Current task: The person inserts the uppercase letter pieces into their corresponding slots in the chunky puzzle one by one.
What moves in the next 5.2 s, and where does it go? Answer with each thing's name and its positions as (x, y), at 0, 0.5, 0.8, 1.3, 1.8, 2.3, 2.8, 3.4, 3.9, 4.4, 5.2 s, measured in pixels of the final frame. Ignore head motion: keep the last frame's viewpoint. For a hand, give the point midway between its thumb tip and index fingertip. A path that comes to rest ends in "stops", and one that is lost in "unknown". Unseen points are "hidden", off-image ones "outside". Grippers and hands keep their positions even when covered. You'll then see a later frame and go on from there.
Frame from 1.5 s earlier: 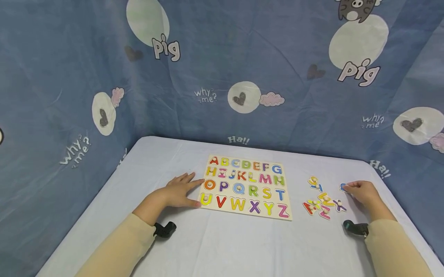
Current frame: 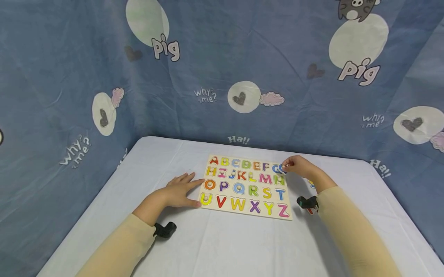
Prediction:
yellow letter S piece: (311, 183) (311, 183) (311, 183) (311, 183) (311, 183) (311, 183) (313, 181) (304, 178) (281, 186) (268, 192) (267, 192)
right hand: (275, 168) (268, 168) (268, 168) (279, 167) (302, 170) (308, 176) (306, 180) (295, 178) (273, 185) (261, 193) (273, 184)

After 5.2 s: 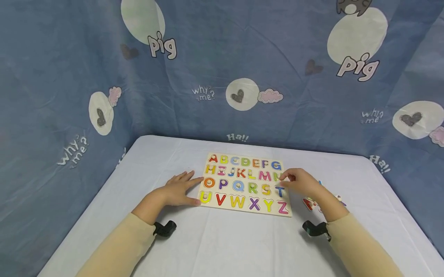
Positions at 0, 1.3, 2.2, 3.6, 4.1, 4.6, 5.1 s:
blue letter T piece: hidden (316, 182) (285, 189) (280, 190) stops
right hand: (272, 182) (308, 183) (280, 187) (273, 189) (294, 196) (302, 203) (301, 205)

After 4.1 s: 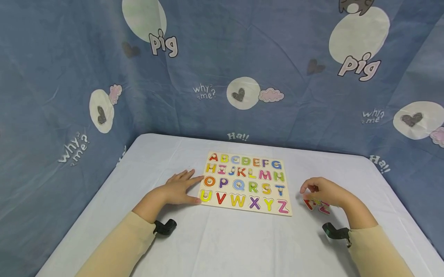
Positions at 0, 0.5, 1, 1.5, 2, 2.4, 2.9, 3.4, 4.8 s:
red letter V piece: (309, 203) (308, 203) (307, 203) (291, 196) (250, 196) (233, 196) (224, 197) stops
right hand: (295, 195) (302, 202) (301, 204) (285, 196) (244, 195) (227, 195) (218, 195) (212, 196) (285, 189)

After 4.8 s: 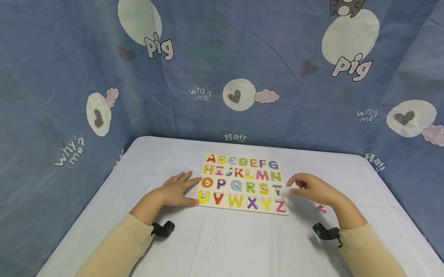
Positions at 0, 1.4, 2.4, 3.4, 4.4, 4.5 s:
yellow letter W piece: hidden (319, 192) (303, 182) (243, 193) (233, 200) (233, 200)
right hand: (281, 189) (314, 195) (295, 184) (239, 194) (228, 201) (230, 199)

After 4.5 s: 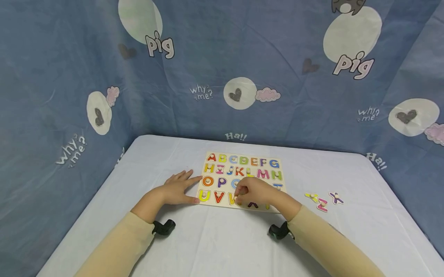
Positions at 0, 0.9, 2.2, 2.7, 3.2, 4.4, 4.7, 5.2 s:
purple letter X piece: (336, 198) (336, 198) (336, 197) (336, 198) (334, 198) (282, 195) (268, 195) (253, 200)
right hand: (230, 198) (299, 183) (326, 198) (327, 199) (324, 198) (275, 194) (261, 196) (246, 199)

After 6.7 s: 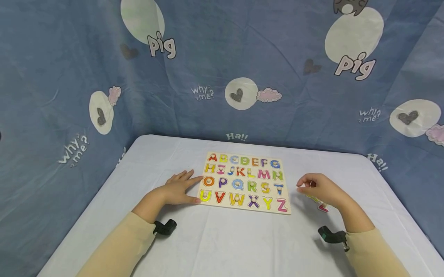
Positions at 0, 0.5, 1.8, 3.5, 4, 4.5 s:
yellow letter Y piece: (314, 199) (313, 198) (302, 194) (267, 202) stops
right hand: (290, 188) (303, 195) (295, 194) (260, 203) (277, 194) (307, 196)

